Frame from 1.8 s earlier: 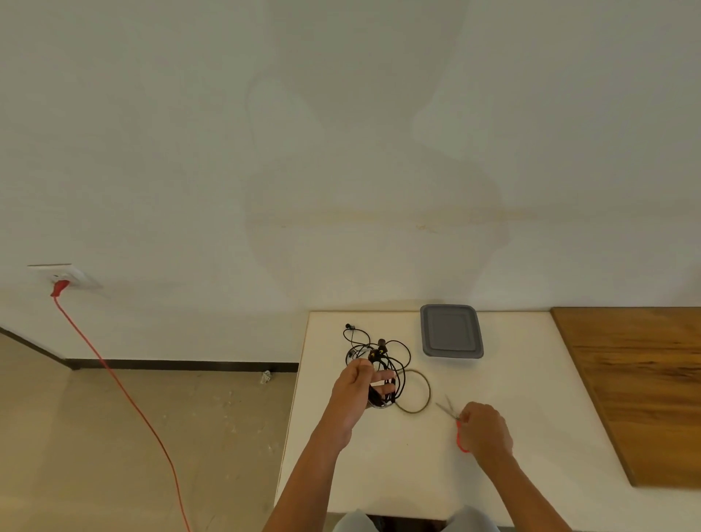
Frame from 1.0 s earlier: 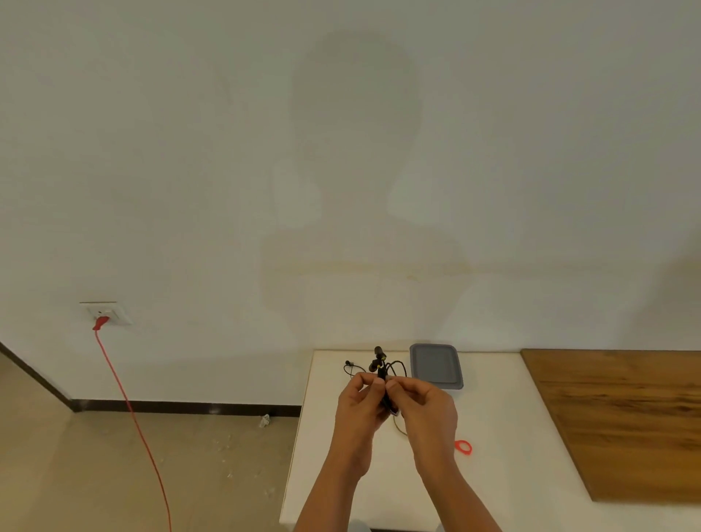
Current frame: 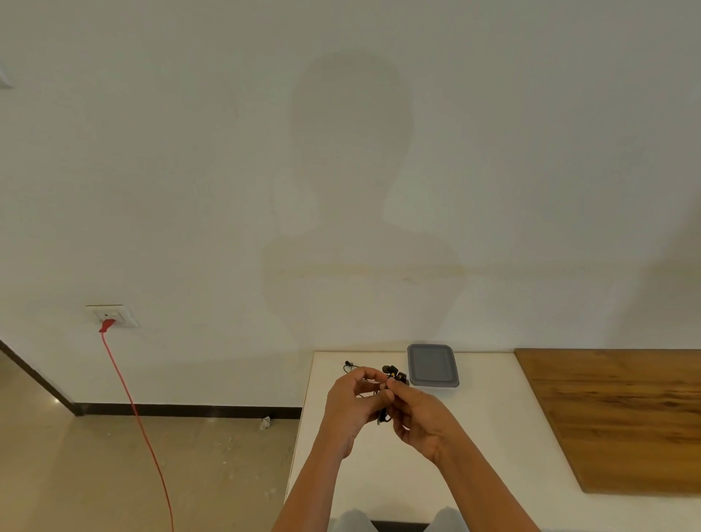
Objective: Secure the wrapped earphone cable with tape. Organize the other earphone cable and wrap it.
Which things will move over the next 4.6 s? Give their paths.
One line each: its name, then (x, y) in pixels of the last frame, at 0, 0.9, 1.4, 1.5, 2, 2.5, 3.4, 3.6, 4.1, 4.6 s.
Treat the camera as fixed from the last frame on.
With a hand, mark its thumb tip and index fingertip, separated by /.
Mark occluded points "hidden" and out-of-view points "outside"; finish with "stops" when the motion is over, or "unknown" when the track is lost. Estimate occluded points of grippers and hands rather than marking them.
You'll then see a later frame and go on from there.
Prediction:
black coiled earphones: (388, 395) (404, 409) (396, 402) (398, 403) (393, 408) (395, 414) (393, 416) (391, 422) (385, 435) (372, 444)
left hand: (393, 394)/(387, 381) (391, 387)/(383, 374) (370, 379)/(384, 376) (374, 379)/(387, 376) (395, 388)/(393, 364) (391, 387)/(397, 383) (385, 388)/(388, 382) (382, 398)/(387, 394) (375, 415)/(377, 405) (366, 431)/(355, 414)
right hand: (386, 383)/(381, 390) (398, 385)/(395, 400) (394, 384)/(385, 387) (395, 379)/(389, 389) (400, 382)/(392, 395) (398, 385)/(393, 395) (390, 392)/(389, 400) (387, 394)/(386, 416) (384, 403)/(380, 421) (371, 424)/(370, 424)

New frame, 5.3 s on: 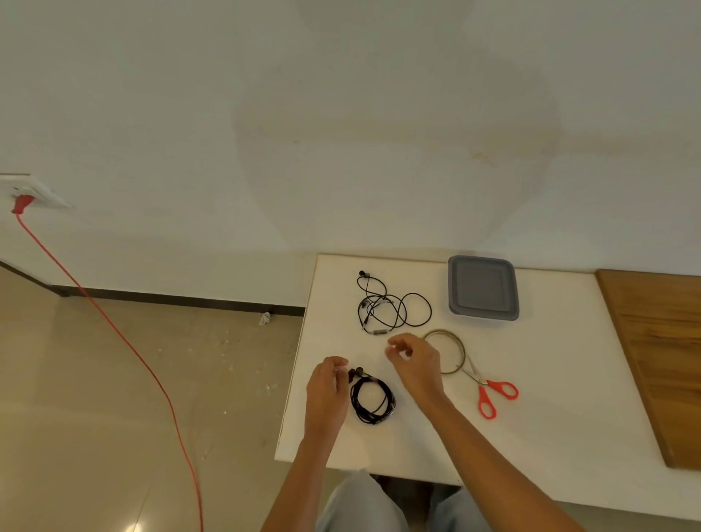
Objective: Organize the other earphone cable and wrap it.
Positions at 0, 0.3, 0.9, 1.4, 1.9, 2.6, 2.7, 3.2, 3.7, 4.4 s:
black earphones with silver inline remote: (386, 308) (384, 312) (502, 510) hidden hidden hidden hidden hidden hidden hidden
left hand: (341, 368)/(347, 361) (348, 360)/(348, 344) (387, 317)/(397, 328) (445, 437)/(449, 453) outside unknown
right hand: (388, 347)/(388, 335) (381, 339)/(384, 328) (433, 299)/(429, 310) (621, 375)/(595, 395) outside unknown

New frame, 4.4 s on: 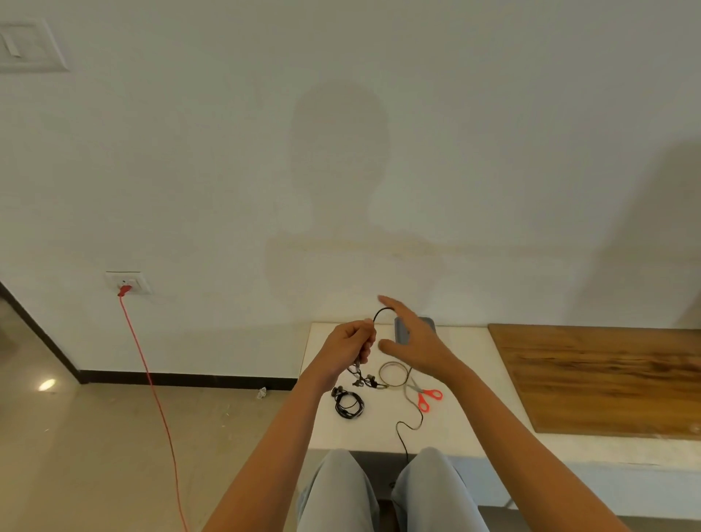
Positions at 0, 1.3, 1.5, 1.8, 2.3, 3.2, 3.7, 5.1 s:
black earphones with silver inline remote: (376, 367) (392, 375) (387, 373) (375, 376) (378, 369) stops
left hand: (371, 321)/(372, 343) (373, 350)/(378, 353) (379, 344)/(383, 347) (379, 343)/(381, 345) (378, 343)/(383, 346) (370, 334)/(380, 335) (376, 349)/(385, 335) (380, 358)/(385, 352)
right hand: (377, 341)/(377, 303) (428, 316)/(418, 319) (408, 324)/(403, 325) (381, 353)/(382, 341) (390, 348)/(385, 344) (390, 351)/(387, 341) (383, 356)/(385, 352) (391, 356)/(391, 352)

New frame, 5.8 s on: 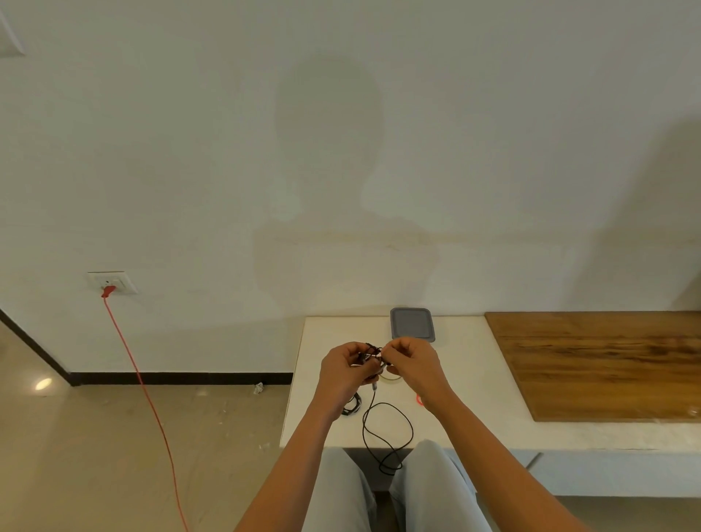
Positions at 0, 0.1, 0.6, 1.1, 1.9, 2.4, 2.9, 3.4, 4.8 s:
black earphones with silver inline remote: (375, 370) (376, 370) (382, 369) (381, 369) (379, 371) (376, 369) (374, 372) (381, 379) (381, 353)
left hand: (378, 360)/(377, 353) (377, 356)/(378, 351) (387, 365)/(391, 345) (389, 355)/(389, 333) (387, 370)/(386, 341) (381, 364)/(383, 338) (376, 369)/(377, 332) (376, 365)/(383, 344) (377, 335)/(384, 352)
right hand: (386, 349)/(382, 356) (390, 347)/(382, 357) (391, 359)/(384, 363) (395, 344)/(383, 354) (387, 362)/(374, 350) (389, 350)/(383, 350) (391, 346)/(394, 337) (386, 344)/(383, 348) (415, 305)/(403, 316)

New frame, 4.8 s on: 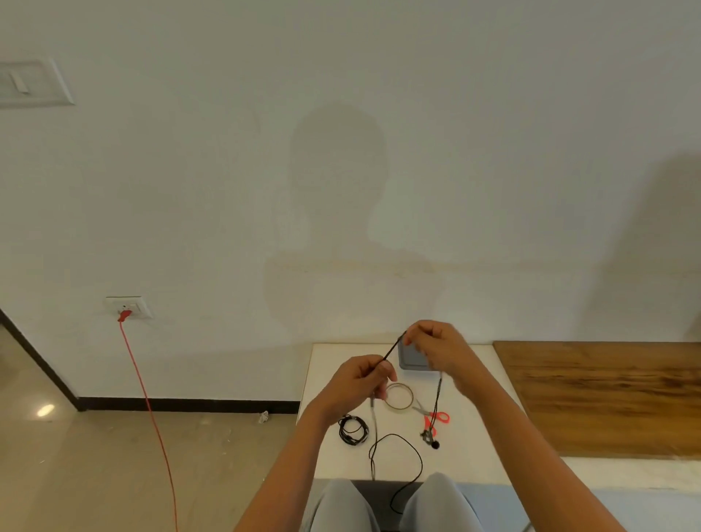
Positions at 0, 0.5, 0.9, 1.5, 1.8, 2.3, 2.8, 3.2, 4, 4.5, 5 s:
black earphones with silver inline remote: (389, 378) (391, 354) (398, 352) (381, 346) (387, 336) (393, 349) (412, 351) (402, 367) (395, 385) (375, 388) (390, 385)
left hand: (385, 361)/(392, 377) (379, 331)/(385, 350) (362, 340)/(332, 361) (394, 316)/(388, 340) (359, 331)/(345, 361) (384, 311)/(386, 333) (332, 357)/(323, 386) (335, 328)/(341, 341) (361, 339)/(371, 348) (346, 314)/(363, 313) (379, 342)/(392, 359)
right hand: (422, 331)/(410, 342) (413, 377)/(408, 341) (449, 314)/(442, 332) (375, 346)/(374, 308) (440, 300)/(436, 303) (378, 332)/(379, 339) (440, 316)/(428, 324) (421, 359)/(420, 368) (407, 316)/(395, 322) (374, 387)/(367, 406) (387, 352)/(386, 368)

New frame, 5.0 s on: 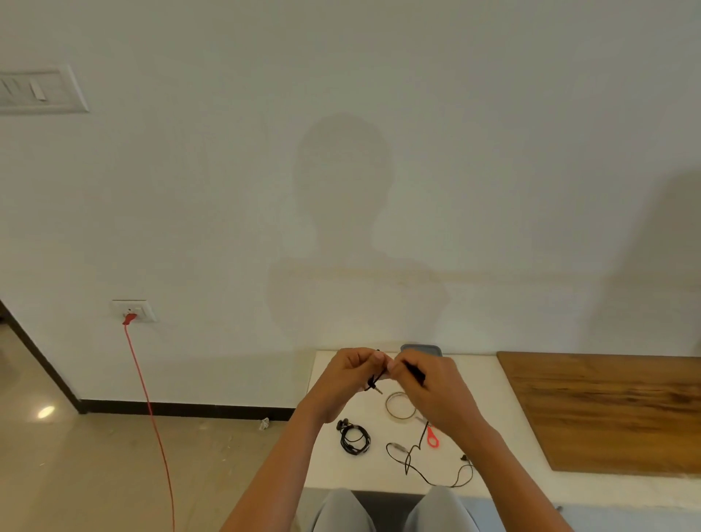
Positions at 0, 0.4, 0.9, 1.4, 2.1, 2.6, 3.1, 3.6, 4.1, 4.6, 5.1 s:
black earphones with silver inline remote: (394, 395) (390, 388) (368, 380) (376, 374) (353, 358) (375, 374) (346, 342) (371, 368) (350, 346) (372, 372) (357, 351)
left hand: (384, 351)/(396, 368) (388, 361)/(403, 377) (357, 330)/(370, 331) (374, 359)/(390, 367) (351, 327)/(365, 328) (375, 355)/(392, 364) (345, 322)/(360, 324) (370, 341)/(384, 354) (348, 326)/(363, 331) (372, 350)/(388, 361) (354, 331)/(370, 336)
right hand: (391, 361)/(391, 377) (389, 337)/(395, 337) (374, 396)/(370, 418) (386, 333)/(390, 344) (370, 390)/(369, 415) (387, 315)/(381, 322) (369, 385)/(368, 409) (374, 316)/(374, 325) (369, 386)/(362, 408) (384, 329)/(382, 338) (366, 386)/(359, 398)

